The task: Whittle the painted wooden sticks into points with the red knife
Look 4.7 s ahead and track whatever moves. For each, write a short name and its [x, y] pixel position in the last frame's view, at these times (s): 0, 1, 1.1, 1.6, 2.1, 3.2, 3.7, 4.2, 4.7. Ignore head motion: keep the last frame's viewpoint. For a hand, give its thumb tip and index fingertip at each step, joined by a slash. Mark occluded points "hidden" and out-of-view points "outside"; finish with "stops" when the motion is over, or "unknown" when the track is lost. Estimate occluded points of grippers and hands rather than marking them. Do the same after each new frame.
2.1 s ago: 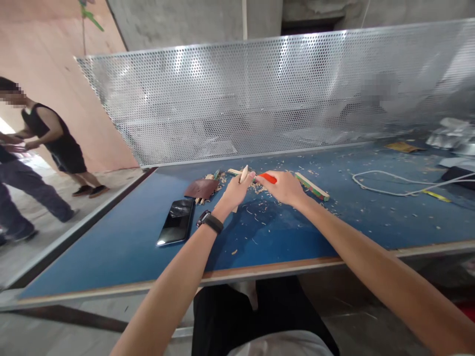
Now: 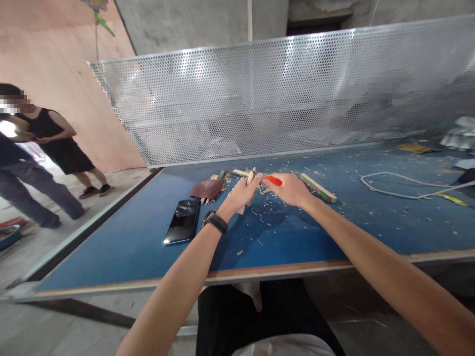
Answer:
right hand: [262, 181]/[265, 187] [262, 180]/[266, 188] [261, 183]/[265, 189] [262, 186]/[264, 192] [261, 188]/[262, 188] [260, 188]/[263, 191] [261, 190]/[261, 194] [261, 187]/[261, 188] [259, 183]/[263, 182]

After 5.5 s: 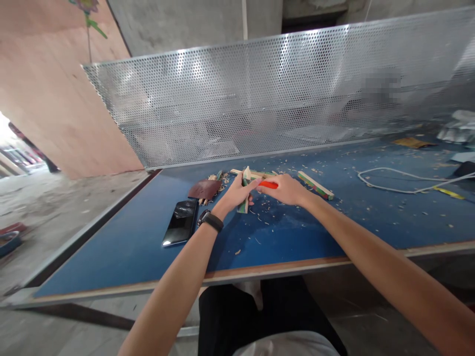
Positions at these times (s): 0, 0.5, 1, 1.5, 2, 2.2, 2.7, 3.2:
red utility knife: [269, 184] [269, 180] [270, 184] [270, 180] [269, 184] [270, 183] [275, 175] [273, 178]
right hand: [258, 188]/[260, 191] [259, 182]/[262, 182] [259, 188]/[260, 191] [260, 183]/[263, 184] [257, 188]/[258, 191] [259, 187]/[260, 190] [262, 177]/[268, 182] [260, 179]/[269, 188]

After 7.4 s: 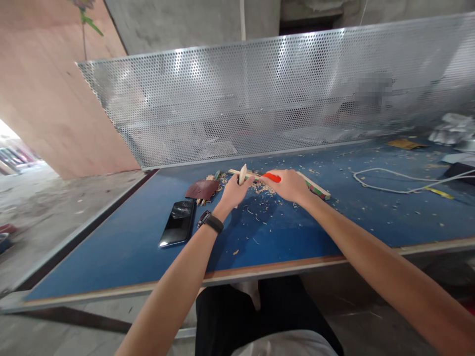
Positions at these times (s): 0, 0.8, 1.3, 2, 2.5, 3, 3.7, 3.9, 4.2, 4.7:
left hand: [254, 178]/[247, 183] [264, 181]/[256, 185] [263, 180]/[254, 183] [261, 178]/[250, 186] [258, 177]/[251, 186] [262, 182]/[253, 186] [260, 181]/[255, 182] [259, 181]/[254, 182] [256, 184]/[253, 178] [255, 180]/[252, 182]
right hand: [260, 178]/[263, 181] [258, 188]/[257, 186] [258, 187]/[258, 186] [260, 182]/[261, 182] [257, 185]/[257, 179] [257, 189]/[257, 188] [267, 174]/[270, 175] [266, 173]/[268, 175] [259, 185]/[261, 189] [260, 179]/[261, 176]

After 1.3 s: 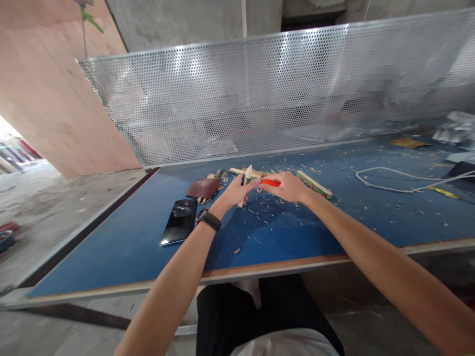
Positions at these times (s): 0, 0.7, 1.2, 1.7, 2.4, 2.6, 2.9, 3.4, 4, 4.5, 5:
red utility knife: [271, 182] [272, 178] [269, 180] [269, 184] [280, 172] [278, 171] [270, 181] [268, 178] [278, 170] [272, 175] [270, 177]
left hand: [264, 179]/[255, 182] [262, 177]/[251, 184] [259, 175]/[252, 184] [263, 181]/[253, 185] [261, 180]/[255, 180] [260, 180]/[255, 181] [257, 183]/[254, 177] [256, 178]/[253, 181] [240, 163]/[249, 183] stops
right hand: [259, 186]/[259, 185] [261, 180]/[261, 181] [258, 183]/[258, 178] [258, 188]/[258, 187] [268, 172]/[271, 173] [267, 171]/[269, 174] [260, 184]/[262, 188] [260, 177]/[262, 175] [266, 170]/[270, 175] [260, 175]/[265, 180] [258, 178]/[262, 183]

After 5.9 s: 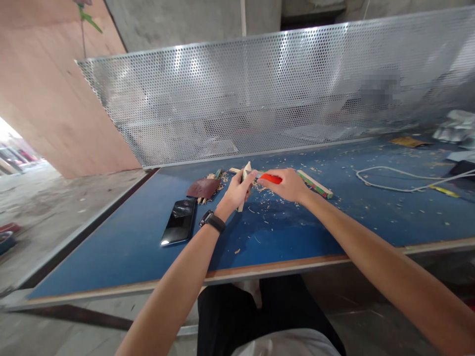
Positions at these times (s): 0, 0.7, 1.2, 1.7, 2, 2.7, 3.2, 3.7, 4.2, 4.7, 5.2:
left hand: [254, 168]/[252, 181] [260, 173]/[249, 183] [259, 174]/[252, 181] [259, 174]/[251, 183] [261, 175]/[250, 186] [264, 175]/[255, 183] [262, 174]/[253, 185] [264, 176]/[254, 184] [261, 176]/[256, 177] [255, 182]/[255, 180] [259, 186]/[256, 177]
right hand: [258, 181]/[262, 184] [259, 178]/[262, 182] [259, 182]/[261, 182] [261, 175]/[265, 180] [259, 178]/[263, 183] [258, 185]/[259, 187] [257, 182]/[259, 181] [258, 185]/[259, 187] [261, 178]/[271, 187] [260, 179]/[271, 187] [260, 182]/[265, 187]

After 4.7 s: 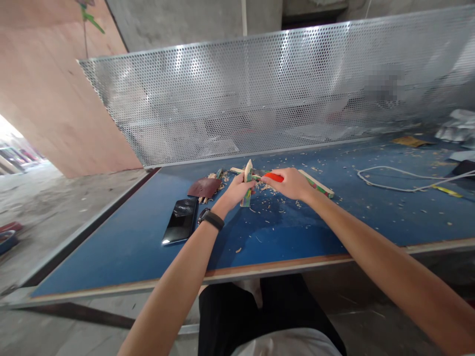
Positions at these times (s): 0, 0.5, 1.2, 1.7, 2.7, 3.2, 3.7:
painted wooden stick with pointed tip: [247, 184] [248, 181] [248, 176] [249, 175] [243, 171] [245, 175] [248, 175]
left hand: [256, 182]/[256, 180] [260, 185]/[257, 177] [256, 183]/[255, 178] [257, 179]/[254, 181] [256, 172]/[250, 177] [250, 165]/[253, 179] [262, 176]/[253, 183]

